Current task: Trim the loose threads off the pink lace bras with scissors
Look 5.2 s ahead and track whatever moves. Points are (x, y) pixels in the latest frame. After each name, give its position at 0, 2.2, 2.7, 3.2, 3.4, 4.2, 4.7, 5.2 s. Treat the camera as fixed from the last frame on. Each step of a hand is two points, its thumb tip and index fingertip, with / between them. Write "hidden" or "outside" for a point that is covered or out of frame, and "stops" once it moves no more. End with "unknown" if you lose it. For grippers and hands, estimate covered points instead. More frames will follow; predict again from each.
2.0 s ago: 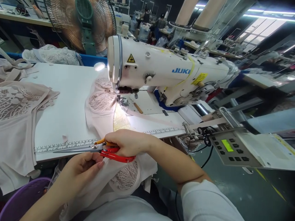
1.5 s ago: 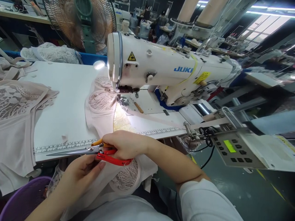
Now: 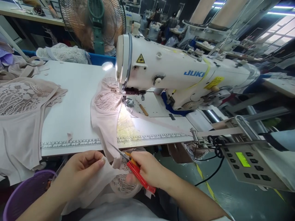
scissors with red and orange handles: (130, 163) (126, 170) (127, 171) (133, 167) (135, 167) (137, 168) (130, 170) (132, 162)
pink lace bra: (111, 183) (95, 188) (100, 184) (101, 182) (103, 182) (101, 184) (96, 181) (103, 181)
right hand: (120, 182)/(136, 169) (129, 175)/(138, 170) (133, 176)/(140, 171) (133, 173)/(142, 170) (134, 172)/(142, 171) (132, 172)/(142, 172) (126, 174)/(138, 173) (131, 168)/(140, 166)

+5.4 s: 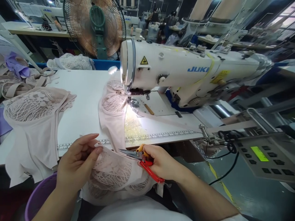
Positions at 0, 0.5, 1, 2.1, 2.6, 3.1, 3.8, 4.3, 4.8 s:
scissors with red and orange handles: (142, 157) (141, 157) (146, 143) (132, 139) (133, 157) (134, 163) (142, 157) (131, 140) (142, 162)
pink lace bra: (116, 175) (116, 172) (123, 172) (121, 174) (112, 169) (110, 176) (118, 180) (120, 181) (115, 182)
left hand: (99, 146)/(96, 136) (99, 146)/(98, 136) (113, 149)/(113, 133) (115, 148)/(111, 147) (107, 143)/(96, 142) (101, 147)/(93, 146) (118, 151)/(115, 153) (121, 152)/(121, 157) (121, 153)/(115, 161)
right hand: (142, 164)/(150, 161) (142, 163)/(148, 161) (133, 152)/(139, 145) (123, 150)/(127, 144) (128, 167)/(130, 156) (123, 178)/(135, 166) (128, 167)/(134, 158) (116, 150)/(123, 144) (139, 187)/(150, 165)

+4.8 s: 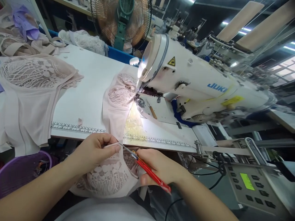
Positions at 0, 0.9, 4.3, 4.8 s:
scissors with red and orange handles: (139, 161) (137, 161) hidden (159, 182)
pink lace bra: (110, 175) (110, 175) (95, 206) (110, 185)
left hand: (121, 147)/(113, 154) (121, 146)/(112, 152) outside unknown
right hand: (134, 186)/(145, 166) (129, 171)/(144, 167) unknown

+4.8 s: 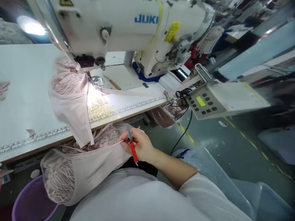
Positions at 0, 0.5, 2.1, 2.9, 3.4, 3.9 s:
scissors with red and orange handles: (132, 144) (127, 136) (128, 145) (138, 134) (135, 122) (182, 113)
pink lace bra: (81, 172) (104, 156) (101, 144) (96, 150) (9, 201) (108, 150)
right hand: (121, 146)/(124, 143) (118, 140)/(123, 136) (129, 150)/(133, 146) (125, 141)/(130, 138) (114, 144)/(121, 139) (169, 117)/(174, 116)

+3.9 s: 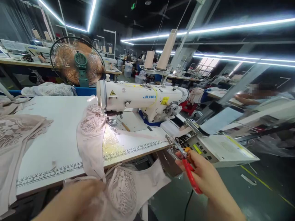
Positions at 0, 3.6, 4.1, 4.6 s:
scissors with red and orange handles: (185, 160) (72, 180) (60, 200) (96, 167)
pink lace bra: (91, 132) hidden hidden (95, 209)
right hand: (175, 162)/(180, 162) (79, 180)/(83, 181) (68, 208)/(73, 194) (102, 172)/(108, 165)

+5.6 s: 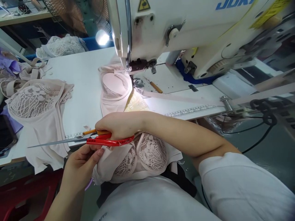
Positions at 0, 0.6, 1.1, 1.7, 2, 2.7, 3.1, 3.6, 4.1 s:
scissors with red and orange handles: (88, 139) (88, 142) (131, 155) (123, 160) (126, 152) (207, 141) (176, 140) (153, 154) (164, 150)
pink lace bra: (131, 158) (131, 159) (117, 166) (110, 174) (113, 173) (138, 165) (141, 166) (136, 173) (136, 170)
left hand: (102, 148)/(101, 150) (104, 147)/(103, 143) (97, 149)/(98, 151) (95, 151)/(95, 158) (102, 156)/(102, 159) (115, 164)/(116, 162) (129, 167)/(131, 170) (114, 167)/(121, 163) (109, 162)/(110, 159)
right hand: (106, 141)/(109, 138) (104, 143)/(108, 139) (127, 170)/(135, 158) (118, 180)/(130, 170) (118, 171)/(132, 160) (184, 145)/(186, 145) (168, 145)/(178, 148) (156, 161)/(159, 158) (160, 156)/(169, 155)

